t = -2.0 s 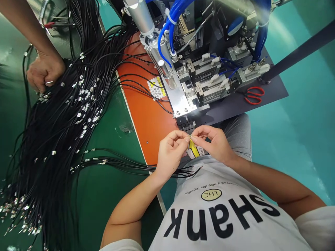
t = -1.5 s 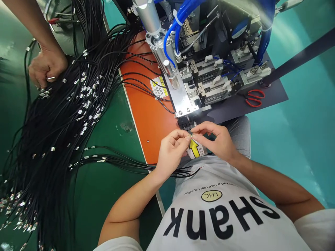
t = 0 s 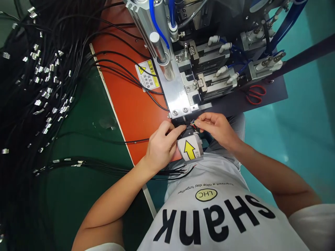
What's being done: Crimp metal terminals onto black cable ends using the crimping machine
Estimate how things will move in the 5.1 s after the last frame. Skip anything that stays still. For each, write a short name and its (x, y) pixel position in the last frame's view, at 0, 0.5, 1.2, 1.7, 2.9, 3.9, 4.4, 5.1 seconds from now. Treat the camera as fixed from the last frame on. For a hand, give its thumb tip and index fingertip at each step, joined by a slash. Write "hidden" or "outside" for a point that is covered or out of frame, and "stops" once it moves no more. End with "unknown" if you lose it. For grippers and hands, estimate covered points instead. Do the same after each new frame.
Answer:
black cable with white label: (113, 142) (114, 141) (114, 141) (114, 141) (113, 140) (113, 138) (111, 138) (92, 132)
left hand: (176, 135)/(186, 127) (177, 135)/(186, 127) (178, 135)/(186, 127) (178, 135)/(186, 126) (179, 136)/(187, 129) (178, 134)/(184, 129) (168, 141)/(172, 131) (159, 153)/(164, 138)
right hand: (194, 123)/(197, 126) (195, 122)/(197, 125) (194, 122)/(197, 124) (196, 121)/(196, 123) (195, 122)/(196, 124) (202, 124)/(199, 124) (195, 120)/(197, 125) (213, 130)/(210, 130)

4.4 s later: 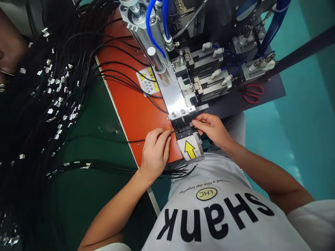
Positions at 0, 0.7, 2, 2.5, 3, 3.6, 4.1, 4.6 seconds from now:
black cable with white label: (115, 141) (100, 133) (100, 94) stops
black cable with white label: hidden hidden (79, 195) (81, 198) (103, 189) (109, 180) (112, 178) (113, 180)
left hand: (168, 141)/(171, 131) (160, 153)/(164, 138) (108, 189)/(107, 192) (165, 182)/(171, 172) (165, 157)/(169, 149) (191, 153)/(192, 143) (189, 152)/(189, 140) (194, 150)/(194, 146)
right hand: (192, 121)/(195, 125) (210, 129)/(208, 129) (215, 150)/(212, 148) (197, 155)/(185, 151) (187, 158)/(182, 156) (199, 141)/(198, 142) (196, 148)/(196, 143) (194, 146)/(197, 148)

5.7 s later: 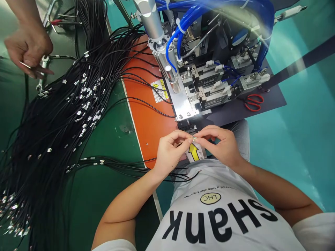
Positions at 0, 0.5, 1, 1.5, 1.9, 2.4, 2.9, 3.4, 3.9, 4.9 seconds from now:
black cable with white label: (131, 163) (132, 158) (130, 149) (133, 144) stops
left hand: (193, 139)/(192, 140) (194, 147)/(198, 145) (182, 133)/(184, 131) (179, 133)/(188, 128) (179, 133)/(188, 128) (182, 133)/(190, 127) (182, 133)/(189, 127) (182, 133)/(189, 127) (181, 133)/(190, 127) (181, 134)/(189, 130)
right hand: (196, 139)/(194, 138) (199, 141)/(200, 145) (196, 125)/(198, 128) (194, 124)/(197, 126) (195, 123)/(197, 126) (196, 124)/(197, 126) (196, 123)/(198, 124) (197, 123)/(198, 125) (199, 124)/(200, 124) (197, 123)/(197, 125)

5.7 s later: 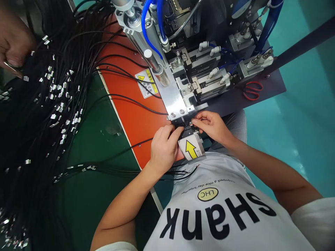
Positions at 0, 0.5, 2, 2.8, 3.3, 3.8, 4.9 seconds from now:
black cable with white label: (120, 153) (120, 151) (99, 90) stops
black cable with white label: hidden hidden (82, 194) (76, 201) (92, 175) (98, 171) (104, 176)
left hand: (176, 136)/(183, 128) (164, 151)/(160, 135) (100, 188)/(102, 192) (166, 191)/(170, 186) (170, 161)/(173, 155) (186, 154)/(189, 151) (191, 154)/(191, 151)
right hand: (191, 120)/(195, 123) (190, 122)/(194, 126) (217, 142)/(212, 142) (201, 154)/(195, 154) (184, 155)/(181, 154) (197, 148)/(195, 146) (193, 152)/(195, 154)

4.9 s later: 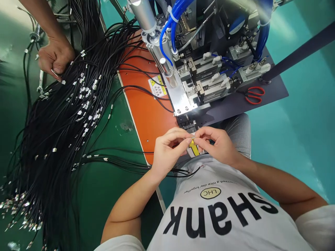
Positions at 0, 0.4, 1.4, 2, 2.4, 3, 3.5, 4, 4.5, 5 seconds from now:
black cable with white label: (123, 151) (128, 153) (127, 153) (129, 138) (130, 132) stops
left hand: (192, 141)/(193, 139) (193, 138)/(191, 137) (195, 137)/(192, 138) (182, 131)/(186, 128) (178, 128)/(186, 123) (180, 128)/(188, 123) stops
right hand: (194, 140)/(196, 143) (195, 139)/(195, 141) (195, 134)/(195, 137) (196, 120)/(198, 124) (193, 117)/(195, 121) (194, 117)/(196, 120) (195, 117)/(196, 120) (194, 116)/(196, 118) (197, 118)/(198, 120) (200, 121)/(196, 118)

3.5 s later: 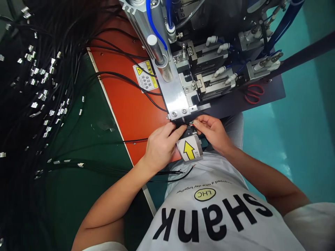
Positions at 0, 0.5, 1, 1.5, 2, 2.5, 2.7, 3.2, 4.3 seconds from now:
black cable with white label: (108, 142) (107, 144) (106, 144) (106, 145) (103, 146) (95, 147) (84, 139) (77, 111) hidden
left hand: (178, 134)/(185, 127) (177, 135)/(186, 127) (178, 135)/(186, 128) (177, 135)/(185, 129) (171, 142)/(177, 132) (162, 148)/(161, 131) (152, 134)/(153, 117) (74, 119)/(77, 114) (167, 160)/(173, 154)
right hand: (194, 121)/(194, 124) (193, 120)/(195, 122) (196, 123)/(198, 124) (200, 126)/(195, 122) (192, 122)/(196, 126) (210, 120)/(203, 124) (213, 125)/(206, 126) (218, 133)/(213, 133) (202, 155)/(196, 145)

